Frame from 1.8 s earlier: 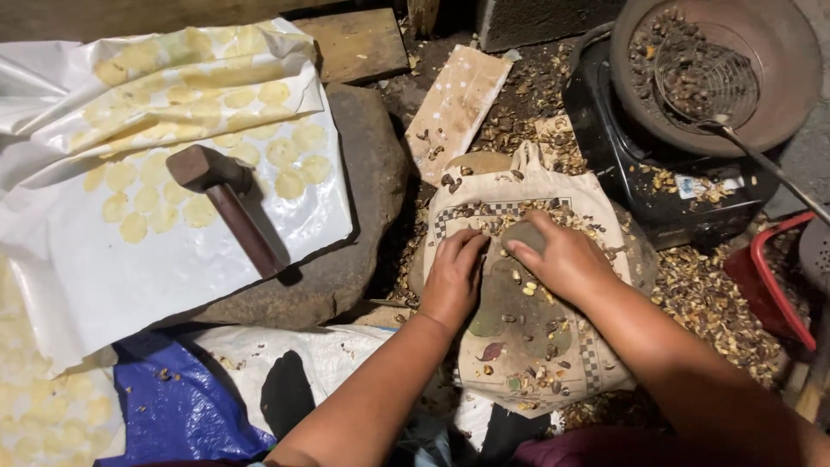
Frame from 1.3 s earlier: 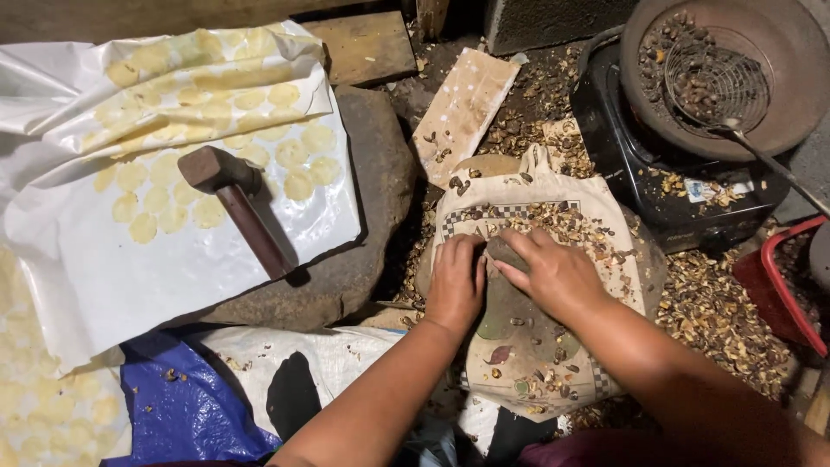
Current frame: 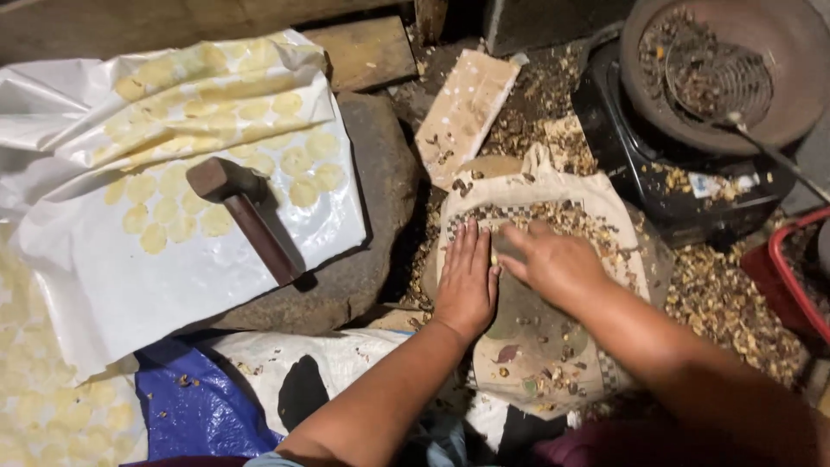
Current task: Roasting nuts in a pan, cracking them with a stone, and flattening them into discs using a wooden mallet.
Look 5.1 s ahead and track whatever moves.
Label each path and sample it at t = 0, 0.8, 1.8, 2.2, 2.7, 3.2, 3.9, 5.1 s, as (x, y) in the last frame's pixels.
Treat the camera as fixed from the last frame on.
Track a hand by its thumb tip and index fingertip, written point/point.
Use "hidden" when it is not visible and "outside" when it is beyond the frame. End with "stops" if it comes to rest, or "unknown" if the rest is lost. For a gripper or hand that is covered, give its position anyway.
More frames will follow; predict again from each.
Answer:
round grey stone: (512, 244) (577, 234) stops
brown wooden mallet: (241, 209) (241, 209) (241, 209) (241, 209) (241, 209) (241, 209) (231, 192) (237, 202)
handful of pale shelled kernels: (543, 292) (543, 292) (543, 292) (544, 290) (485, 254) (502, 285) (148, 252) (182, 252)
left hand: (497, 270)/(487, 231) (507, 284)/(507, 276) outside (501, 263)/(498, 251) (495, 259)/(502, 246) (506, 260)/(514, 270) (137, 243)/(147, 231) (111, 238)/(107, 221)
right hand: (510, 258)/(507, 228) (564, 280)/(569, 281) (597, 288)/(600, 287) (555, 295)/(550, 286) (537, 283)/(530, 276) (542, 263)/(538, 236) (244, 223)/(272, 204) (242, 230)/(279, 224)

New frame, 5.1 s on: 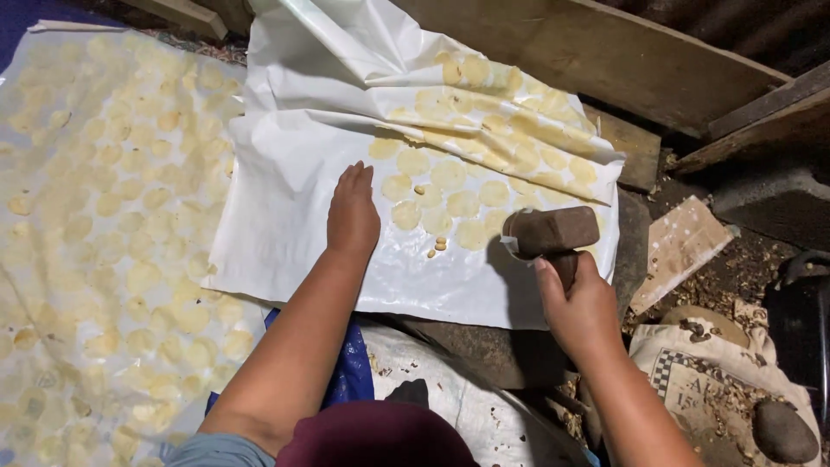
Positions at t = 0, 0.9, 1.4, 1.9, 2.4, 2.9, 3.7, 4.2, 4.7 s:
brown wooden mallet: (558, 246) (597, 283) (542, 263) (511, 261) (485, 287) (614, 263) (585, 256) (470, 225) (538, 232)
left hand: (366, 188)/(365, 169) (479, 250)/(487, 220) (443, 242)/(441, 230) (456, 260)/(450, 255) (438, 251)/(431, 247) (458, 268)/(456, 264) (431, 252)/(428, 212) (396, 264)/(398, 254) (433, 253)/(427, 248)
right hand: (531, 267)/(555, 277) (547, 292)/(572, 284) (521, 276)/(550, 276) (501, 280)/(524, 287) (482, 311)/(516, 293) (573, 290)/(584, 292) (534, 277)/(543, 259) (458, 259)/(487, 258) (502, 262)/(516, 268)

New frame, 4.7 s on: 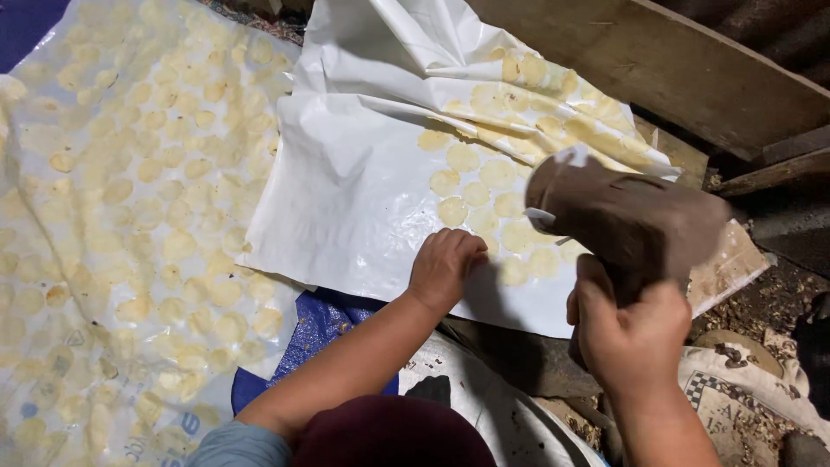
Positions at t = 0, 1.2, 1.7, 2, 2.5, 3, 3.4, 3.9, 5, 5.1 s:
brown wooden mallet: (628, 244) (503, 243) (575, 285) (608, 261) (617, 293) stops
left hand: (484, 252)/(478, 246) (437, 218)/(438, 205) (515, 222)/(519, 170) (515, 216)/(522, 159) (317, 265)/(332, 258) outside (790, 464)/(795, 439) outside/(787, 455) outside outside
right hand: (575, 270)/(588, 277) (491, 271)/(516, 268) (558, 315)/(570, 299) (588, 309)/(604, 305) outside outside outside outside outside outside

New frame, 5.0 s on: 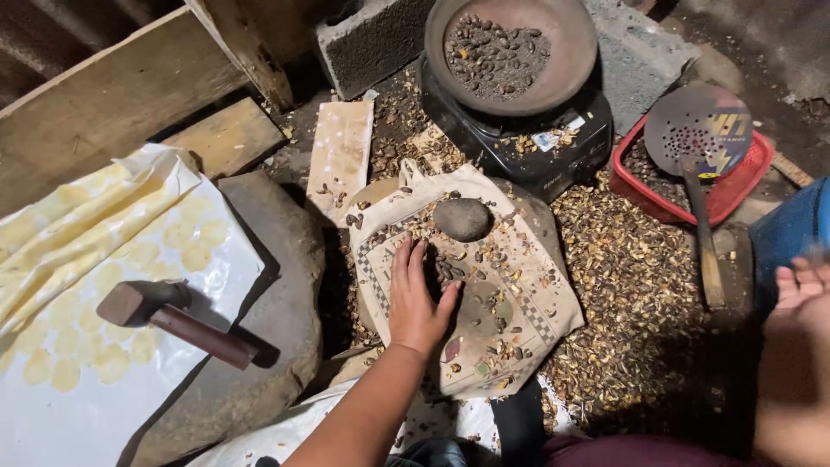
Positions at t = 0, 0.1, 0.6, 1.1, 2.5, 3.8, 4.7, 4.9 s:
round grey stone: (463, 218) (463, 218) (463, 218) (463, 218) (463, 218) (481, 210) (482, 249) (470, 234)
perforated spatula with wooden handle: (694, 156) (694, 156) (746, 67) (556, 30) (536, 6) (516, 63) stops
left hand: (456, 283)/(420, 244) (456, 283)/(420, 244) (459, 287)/(429, 248) (463, 288)/(438, 246) (462, 287)/(437, 248) (470, 259)/(459, 252) (454, 254)/(445, 248) (443, 260)/(439, 245)
right hand: (806, 270)/(808, 261) (765, 257)/(783, 248) (725, 210)/(749, 174) (607, 112)/(605, 102) (600, 112)/(602, 90) (476, 215)/(484, 196) (478, 257)/(477, 231) (468, 249)/(463, 222)

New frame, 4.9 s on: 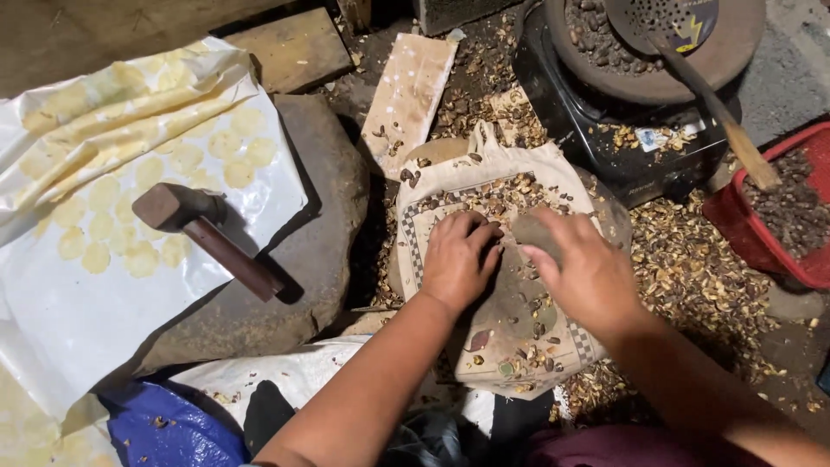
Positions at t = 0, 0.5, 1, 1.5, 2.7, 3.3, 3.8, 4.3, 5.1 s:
round grey stone: (536, 233) (526, 239) (511, 234) (525, 225) (529, 231) (518, 221) (508, 228) (533, 246) (516, 213)
left hand: (494, 250)/(495, 233) (495, 245)/(492, 236) (488, 252)/(475, 219) (494, 233)/(488, 224) (497, 245)/(489, 233) (485, 241)/(480, 234) (479, 249)/(475, 225) (488, 238)/(479, 227) (474, 248)/(469, 236)
right hand: (531, 251)/(532, 218) (525, 251)/(526, 218) (515, 246)/(514, 212) (521, 243)/(527, 212) (530, 251)/(529, 216) (515, 233)/(509, 201) (512, 241)/(508, 207) (523, 260)/(522, 222) (505, 227)/(516, 197)

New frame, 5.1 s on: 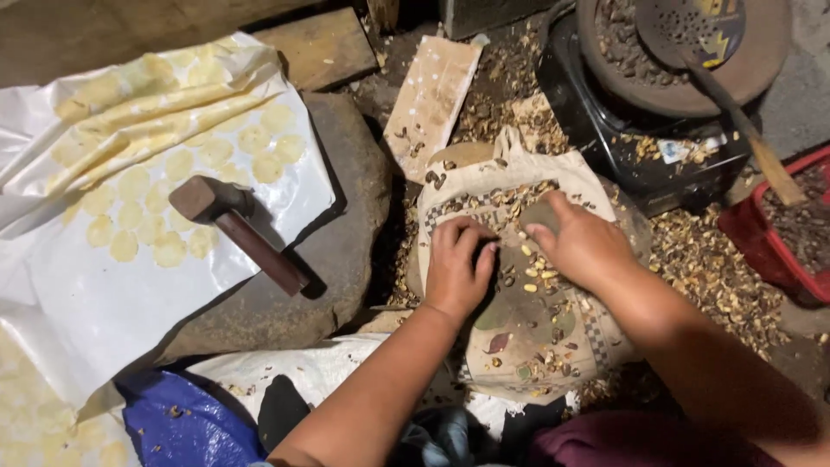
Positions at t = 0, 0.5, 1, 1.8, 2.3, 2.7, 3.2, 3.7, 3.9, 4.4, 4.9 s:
round grey stone: (541, 218) (577, 242) (546, 219) (528, 216) (517, 208) (550, 226) (572, 230) (541, 229) (555, 225) (535, 239) (537, 237)
left hand: (498, 251)/(493, 239) (530, 255)/(518, 241) (519, 284)/(507, 269) (493, 254)/(467, 214) (510, 265)/(488, 223) (458, 267)/(462, 228) (515, 267)/(508, 255) (526, 261)/(505, 211) (531, 272)/(508, 220) (526, 270)/(506, 224) (394, 281)/(390, 255)
right hand: (530, 232)/(540, 202) (573, 257)/(576, 223) (542, 234)/(547, 197) (522, 231)/(525, 200) (519, 221)/(514, 190) (548, 239)/(550, 204) (568, 242)/(577, 211) (541, 243)/(542, 213) (557, 235)/(552, 202) (538, 249)/(527, 221) (533, 246)/(539, 212)

